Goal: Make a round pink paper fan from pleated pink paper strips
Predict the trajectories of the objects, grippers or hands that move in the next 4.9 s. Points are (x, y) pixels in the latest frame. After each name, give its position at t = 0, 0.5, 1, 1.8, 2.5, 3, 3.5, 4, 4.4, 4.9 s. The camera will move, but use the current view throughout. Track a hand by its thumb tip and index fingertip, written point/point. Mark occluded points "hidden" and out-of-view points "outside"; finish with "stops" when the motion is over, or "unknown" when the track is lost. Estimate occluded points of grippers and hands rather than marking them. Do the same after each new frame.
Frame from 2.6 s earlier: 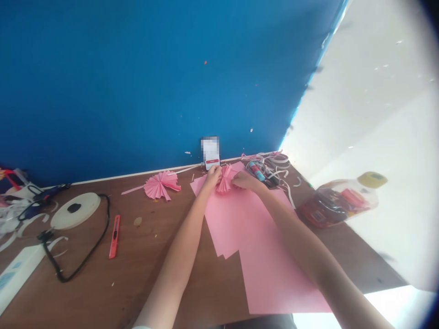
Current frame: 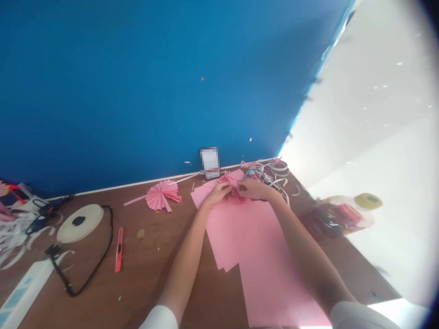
pleated pink paper bow-shaped fan: (233, 189) (233, 186) (229, 183) (225, 185) (223, 191) stops
left hand: (233, 187)/(235, 190) (235, 187)/(234, 186) (227, 188)/(227, 187) (223, 188)/(227, 184) (223, 187)/(223, 187) (222, 186)/(223, 186) (218, 186)/(220, 185) (218, 186)/(220, 185) (215, 188)/(216, 187) (216, 187)/(215, 185)
right hand: (242, 192)/(241, 194) (244, 194)/(245, 195) (241, 200)/(246, 204) (226, 193)/(228, 186) (228, 197)/(230, 199) (223, 191)/(226, 192) (225, 191)/(225, 193) (225, 192)/(222, 193) (226, 185)/(223, 185) (218, 187)/(217, 188)

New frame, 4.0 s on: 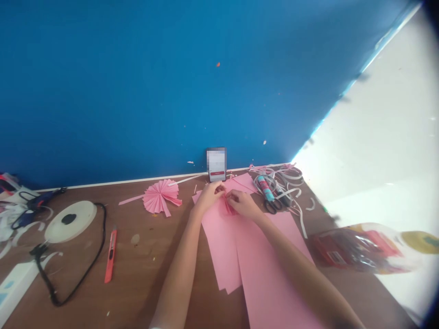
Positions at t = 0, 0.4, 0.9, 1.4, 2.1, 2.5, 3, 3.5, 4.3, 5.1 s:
left hand: (224, 192)/(226, 191) (221, 195)/(222, 193) (222, 194)/(221, 191) (222, 194)/(221, 192) (223, 195)/(224, 193) (220, 192)/(223, 192) (220, 200)/(218, 204) (214, 205)/(213, 207) (215, 197)/(215, 200) (219, 198)/(214, 203)
right hand: (232, 200)/(228, 201) (234, 192)/(230, 191) (225, 193)/(223, 194) (224, 196)/(223, 197) (228, 197)/(227, 197) (229, 197)/(229, 197) stops

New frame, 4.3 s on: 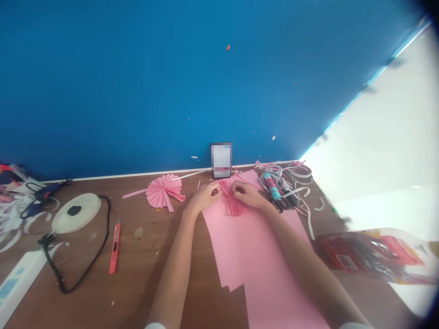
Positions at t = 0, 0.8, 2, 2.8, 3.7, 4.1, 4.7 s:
left hand: (219, 193)/(219, 197) (223, 195)/(218, 200) (225, 194)/(222, 199) (219, 199)/(214, 203) (225, 200)/(221, 200) stops

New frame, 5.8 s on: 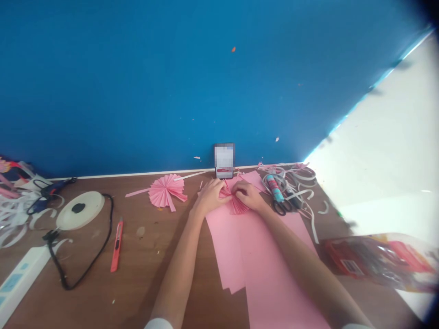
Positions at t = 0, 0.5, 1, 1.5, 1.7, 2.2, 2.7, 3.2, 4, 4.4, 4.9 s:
thin pink paper strip: hidden hidden (223, 191) (217, 198) (217, 198) hidden hidden hidden hidden hidden hidden
left hand: (230, 197)/(225, 193) (226, 192)/(226, 195) (216, 194)/(213, 198) (208, 200)/(202, 204) (213, 200)/(209, 196) (230, 197)/(226, 198) (227, 197)/(226, 201) (227, 198)/(224, 203) (229, 197)/(230, 194) (230, 194)/(233, 193) (228, 192)/(229, 193)

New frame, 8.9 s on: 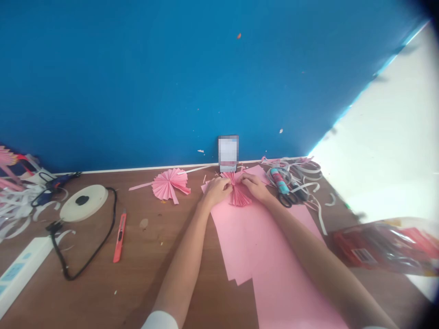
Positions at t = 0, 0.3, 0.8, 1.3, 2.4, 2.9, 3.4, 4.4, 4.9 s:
pleated pink paper bow-shaped fan: (237, 189) (236, 189) (235, 189) (235, 189) (237, 191) (236, 191) (236, 191) (241, 197) (241, 197)
black-handled scissors: (282, 195) (282, 195) (282, 195) (282, 195) (282, 195) (282, 193) (276, 186) (241, 169) (236, 171)
left hand: (230, 186)/(230, 191) (229, 187)/(229, 191) (229, 188)/(226, 194) (229, 188)/(226, 195) (230, 190)/(228, 193) (229, 189)/(226, 193) (229, 188)/(227, 191) (236, 171)/(237, 178) (233, 174)/(235, 180)
right hand: (244, 181)/(239, 184) (243, 181)/(240, 186) (240, 186)/(237, 187) (239, 186)/(237, 187) (277, 178)/(278, 170) (275, 179)/(273, 178) (266, 174)/(265, 168) (245, 171)/(241, 165) (234, 178)/(234, 170)

